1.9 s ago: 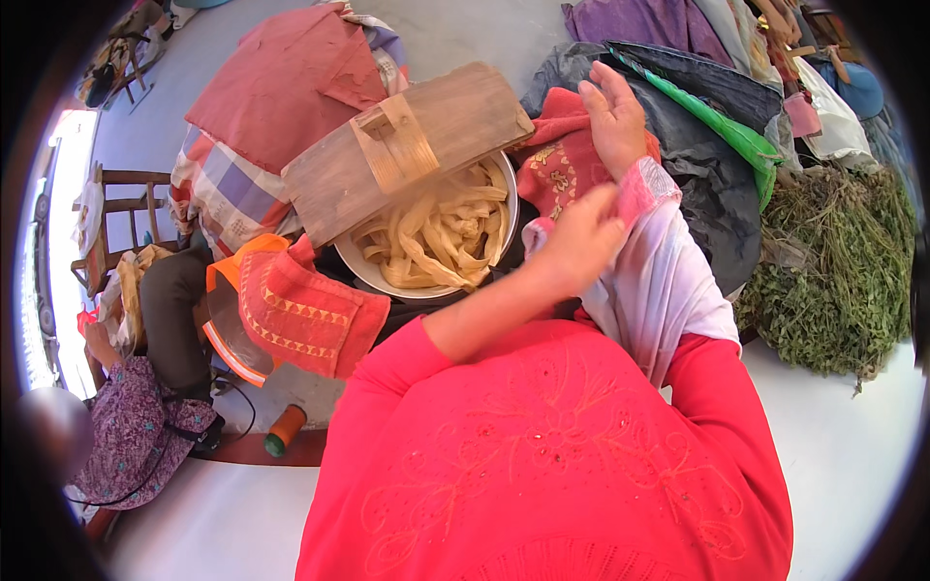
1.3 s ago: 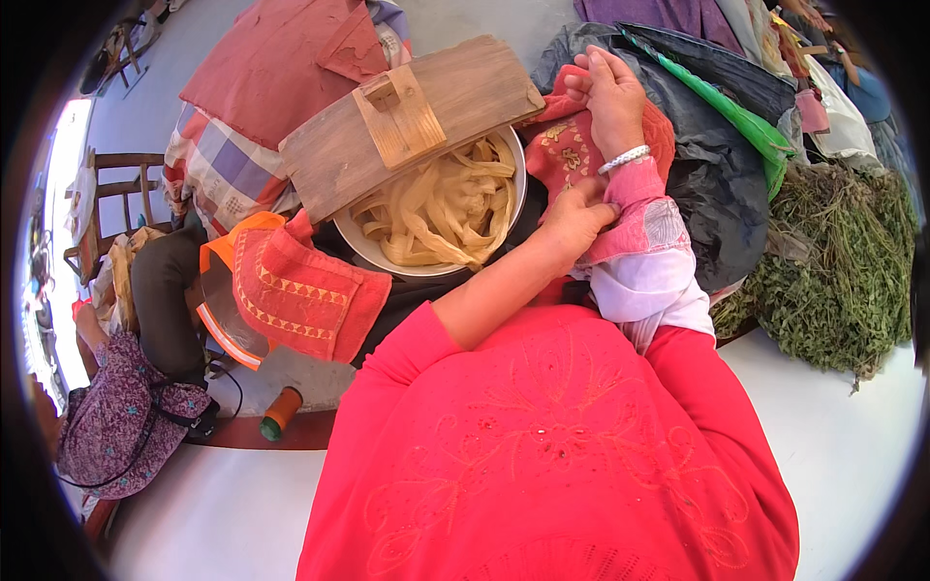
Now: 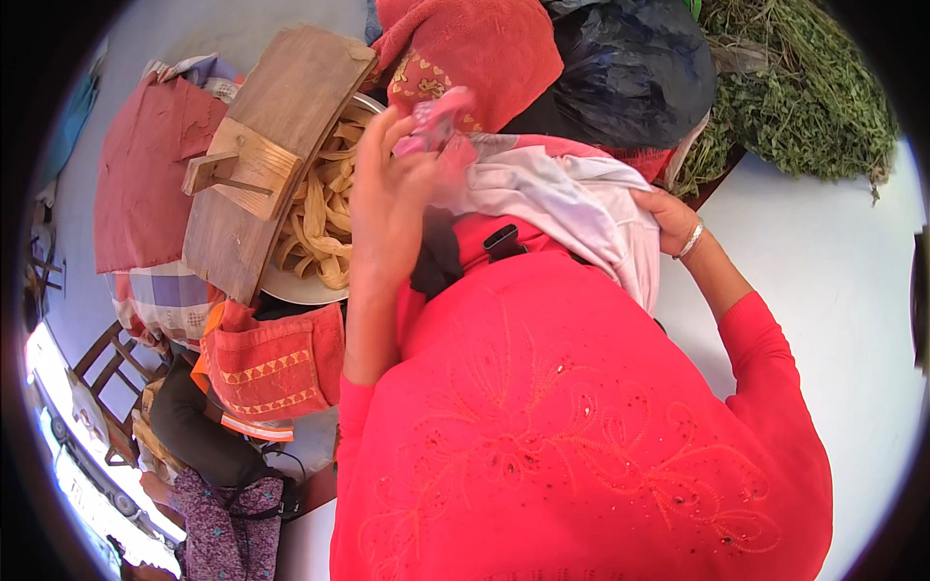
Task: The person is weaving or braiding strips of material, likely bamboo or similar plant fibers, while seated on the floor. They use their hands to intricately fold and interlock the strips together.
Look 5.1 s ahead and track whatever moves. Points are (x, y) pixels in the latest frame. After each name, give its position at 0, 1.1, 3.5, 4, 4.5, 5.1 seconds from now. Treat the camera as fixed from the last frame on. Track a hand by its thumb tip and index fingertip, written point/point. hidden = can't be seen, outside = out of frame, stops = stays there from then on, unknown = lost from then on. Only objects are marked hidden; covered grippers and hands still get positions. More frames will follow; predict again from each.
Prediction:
white and pink garment: (559, 196) hidden hidden hidden (463, 157) (331, 108)
left hand: (414, 152)/(418, 137) (434, 252)/(440, 256) (776, 369)/(812, 301) unknown
right hand: (630, 189)/(602, 187) (583, 109)/(578, 110) unknown

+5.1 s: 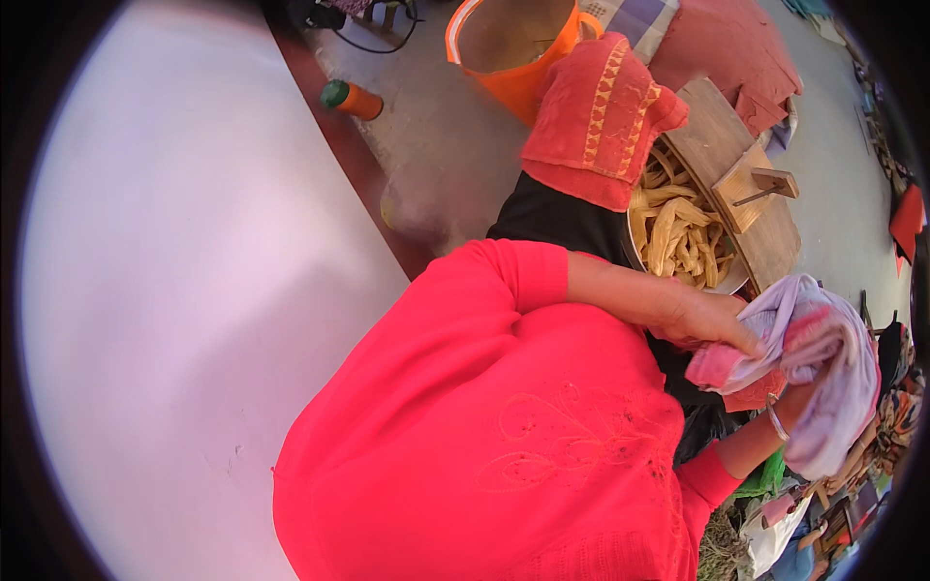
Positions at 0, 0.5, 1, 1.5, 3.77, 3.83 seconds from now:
white and pink garment: (806, 356) (754, 277) outside (353, 132) hidden hidden
left hand: (764, 349)/(772, 354) (758, 307)/(785, 283) outside (295, 115)/(304, 99) (532, 18)/(527, 12) (537, 26)/(531, 19)
right hand: (823, 350)/(859, 322) (747, 357)/(806, 306) (684, 331)/(689, 309) (683, 297)/(681, 285) (668, 310)/(674, 298) (674, 303)/(680, 292)

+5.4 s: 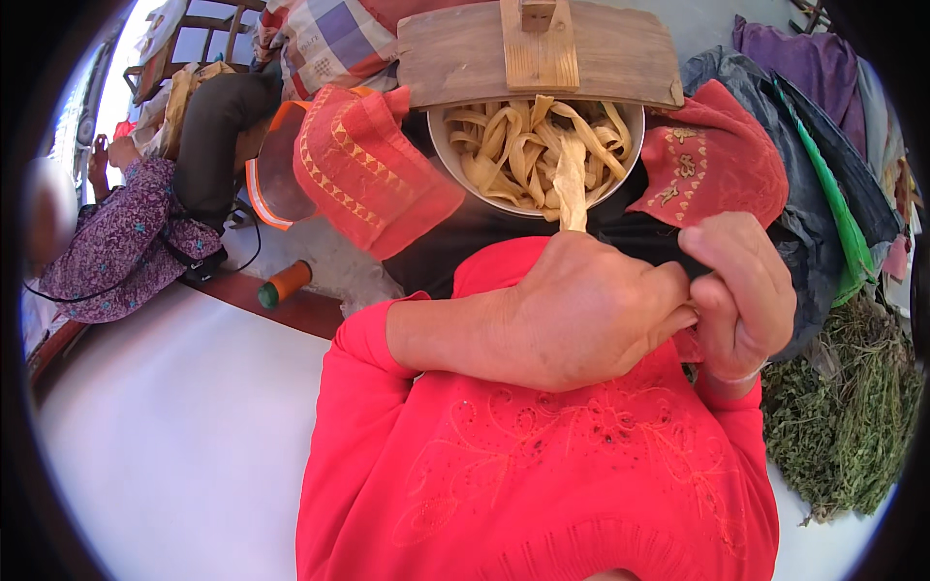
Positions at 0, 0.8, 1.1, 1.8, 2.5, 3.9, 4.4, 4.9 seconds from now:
long tan strip bundle: (571, 196) (588, 141) (561, 129) (522, 108) (575, 222) (579, 253) (557, 189) (624, 216)
left hand: (672, 314)/(645, 295) (555, 178)/(535, 172) (555, 171)/(543, 165) (475, 103)/(486, 107) (523, 123)/(515, 114) (571, 285)/(589, 233) (472, 201)/(464, 195) (613, 238)/(608, 234)
right hand: (693, 260)/(693, 236) (647, 108)/(630, 116) (605, 90)/(586, 100) (595, 233)/(584, 207) (580, 259)/(600, 265) (571, 258)/(579, 238) (653, 219)/(669, 222) (648, 181)/(656, 194)

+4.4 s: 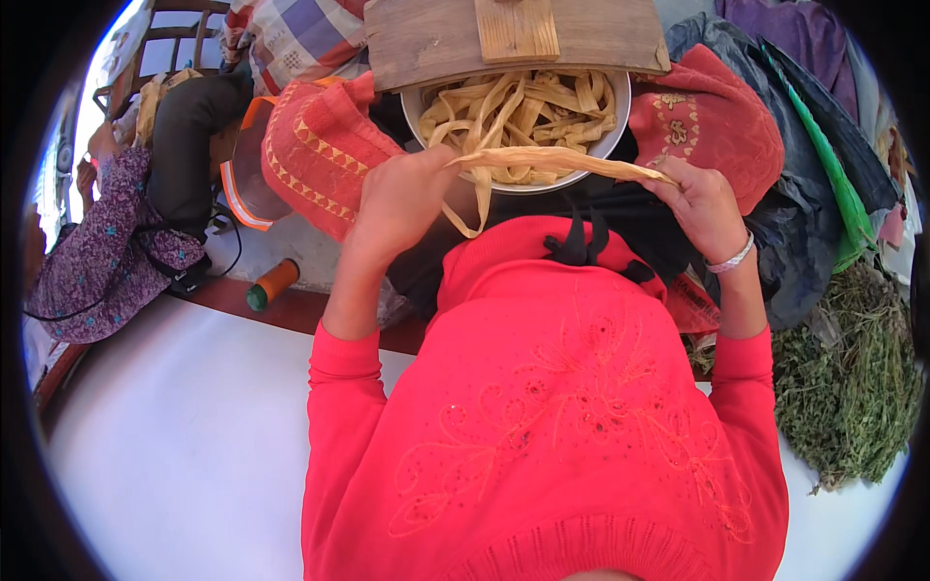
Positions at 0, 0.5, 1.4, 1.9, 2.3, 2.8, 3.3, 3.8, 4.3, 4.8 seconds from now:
long tan strip bundle: (545, 157) (618, 181) (582, 71) (585, 101) (591, 86) (563, 99) (501, 38) (542, 45) (520, 27) (510, 110)
left hand: (455, 175)/(446, 170) (609, 204)/(602, 201) (585, 104)/(592, 97) (579, 111)/(580, 82) (584, 83)/(567, 82) (545, 115)/(538, 109) (491, 46)/(484, 48) (523, 50)/(522, 49) (495, 25)/(498, 27) (502, 95)/(501, 88)
right hand: (648, 183)/(665, 187) (641, 143)/(650, 157) (584, 65)/(576, 52) (584, 95)/(562, 93) (589, 89)/(583, 81) (617, 62)/(602, 51) (650, 35)/(642, 39) (580, 30)/(571, 31) (554, 25)/(552, 24) (565, 117)/(580, 89)

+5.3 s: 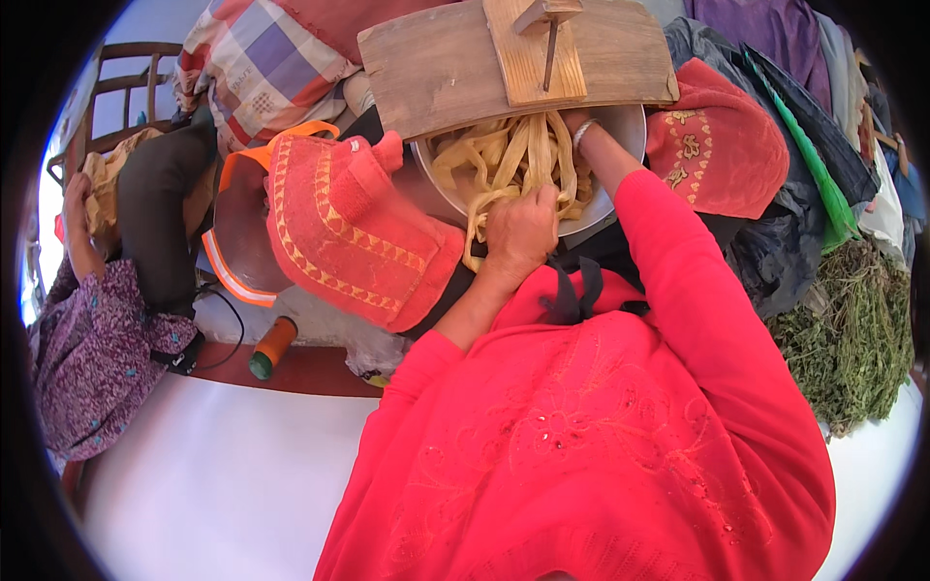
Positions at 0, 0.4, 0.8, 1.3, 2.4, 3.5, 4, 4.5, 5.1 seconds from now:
long tan strip bundle: (535, 171) (513, 182) (534, 169) (533, 182) (535, 167) (622, 285) (638, 110) (597, 179) (603, 153)
left hand: (550, 207)/(549, 205) (551, 208)/(548, 209) (548, 203)/(542, 201) (548, 217)/(544, 214) (550, 202)/(546, 199) (638, 214)/(609, 225) (641, 149)/(642, 118) (585, 189)/(594, 166) (570, 169)/(569, 178)
right hand: (540, 82)/(558, 73) (506, 151)/(511, 136) (527, 92)/(534, 82) (518, 96)/(529, 73) (518, 132)/(519, 123) (626, 323)/(612, 323) (627, 97)/(622, 71) (594, 165)/(570, 161) (641, 122)/(636, 111)

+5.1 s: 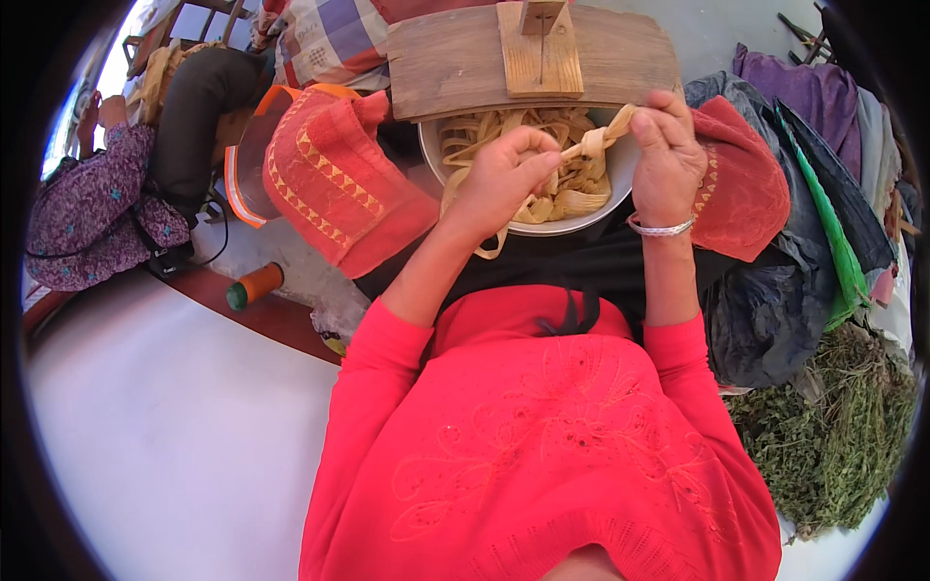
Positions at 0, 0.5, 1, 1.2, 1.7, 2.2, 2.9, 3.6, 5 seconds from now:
long tan strip bundle: (593, 142) (581, 134) (549, 66) (543, 65) (562, 111) (592, 95) (590, 149) (601, 142) (499, 65)
left hand: (557, 151)/(557, 163) (568, 130)/(562, 129) (517, 63)/(519, 68) (513, 58)/(513, 61) (560, 92)/(548, 102) (600, 119)/(608, 136) (582, 159)/(590, 132) (591, 167)/(597, 193) (494, 63)/(486, 62)
right hand: (635, 117)/(632, 108) (600, 138)/(587, 125) (584, 68)/(578, 62) (576, 67)/(573, 64) (575, 81)/(584, 90) (597, 83)/(582, 56) (591, 144)/(567, 139) (627, 93)/(619, 87) (587, 76)/(582, 66)

